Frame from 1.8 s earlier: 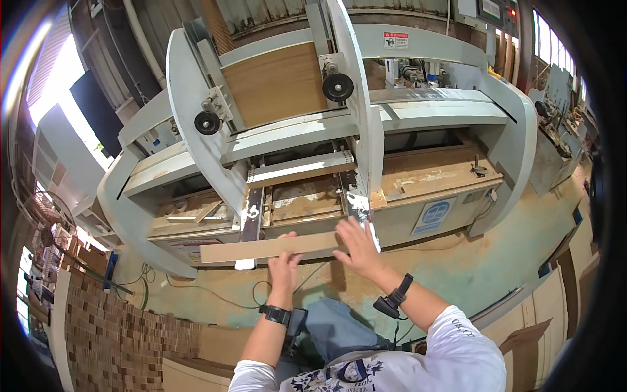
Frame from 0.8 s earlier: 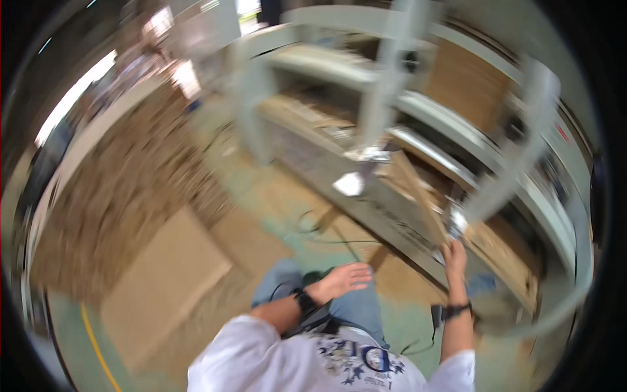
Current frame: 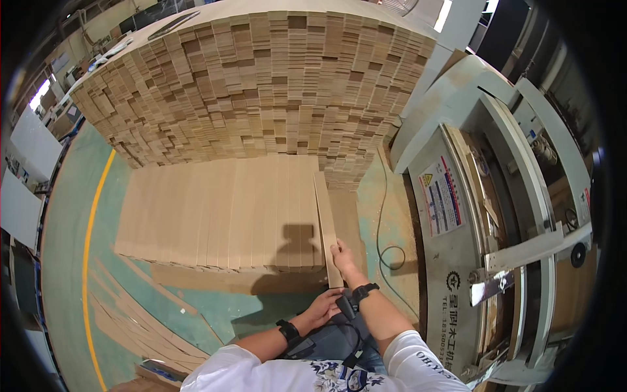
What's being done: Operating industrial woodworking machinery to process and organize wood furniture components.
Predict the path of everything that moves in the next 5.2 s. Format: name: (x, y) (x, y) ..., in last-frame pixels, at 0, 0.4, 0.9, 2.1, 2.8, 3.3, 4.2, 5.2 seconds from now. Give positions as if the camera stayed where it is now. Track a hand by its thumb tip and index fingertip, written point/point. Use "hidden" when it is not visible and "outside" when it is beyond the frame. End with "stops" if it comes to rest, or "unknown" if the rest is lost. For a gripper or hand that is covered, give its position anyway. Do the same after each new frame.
long thin wooden strip: (327, 227) (322, 216) (327, 210) hidden hidden hidden hidden hidden
left hand: (340, 297)/(346, 291) (324, 282)/(327, 282) (327, 268)/(332, 268) (365, 325)/(366, 329) (364, 331)/(363, 333) (364, 329)/(361, 329) (355, 318)/(355, 322) (349, 325)/(350, 328)
right hand: (332, 247)/(337, 240) (326, 248)/(329, 236) (325, 245)/(332, 234) (465, 362)/(477, 363) stops

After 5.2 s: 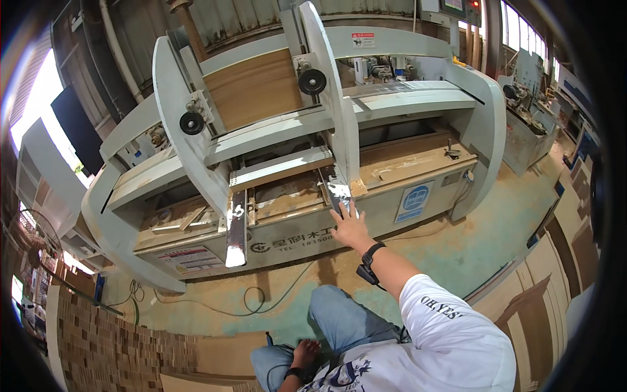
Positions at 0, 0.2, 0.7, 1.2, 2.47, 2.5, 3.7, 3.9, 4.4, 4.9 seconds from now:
left hand: (311, 346)/(315, 344) (308, 346)/(313, 345) (303, 340)/(309, 345) (305, 342)/(302, 347) (308, 343)/(310, 341) (307, 347)/(308, 343) (309, 343)/(312, 340) (314, 339)/(318, 334) (311, 329)/(318, 328) (306, 339)/(313, 335)

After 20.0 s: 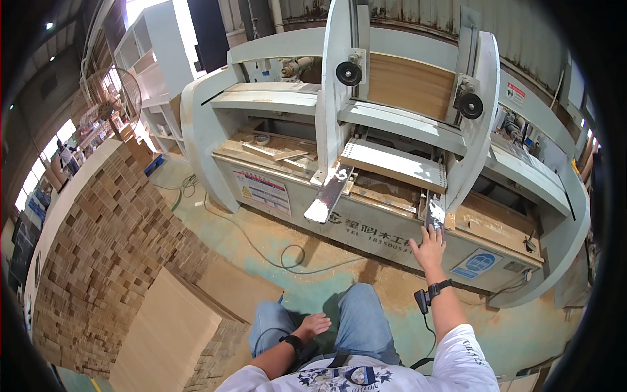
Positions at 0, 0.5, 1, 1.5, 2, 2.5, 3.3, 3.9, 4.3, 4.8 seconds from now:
bundle of white-edged wooden boards: (394, 165) (394, 165) (394, 165) (399, 171) (397, 176) (384, 237) (389, 286) (435, 226) (433, 226) (436, 231)
left hand: (326, 314)/(332, 314) (383, 188)/(383, 189) (352, 140)/(348, 142) (353, 141)/(353, 146) (398, 193)/(403, 163) (380, 257)/(392, 221) (385, 297)/(410, 300) (345, 299)/(338, 284) (337, 301)/(332, 291) (330, 301)/(327, 293)
right hand: (419, 244)/(430, 231) (420, 248)/(426, 234) (419, 253)/(424, 238) (420, 254)/(426, 239) (420, 254)/(426, 238) (403, 259)/(418, 233) (410, 311)/(397, 311) (440, 254)/(448, 224) (441, 253)/(451, 222) (441, 262)/(452, 230)

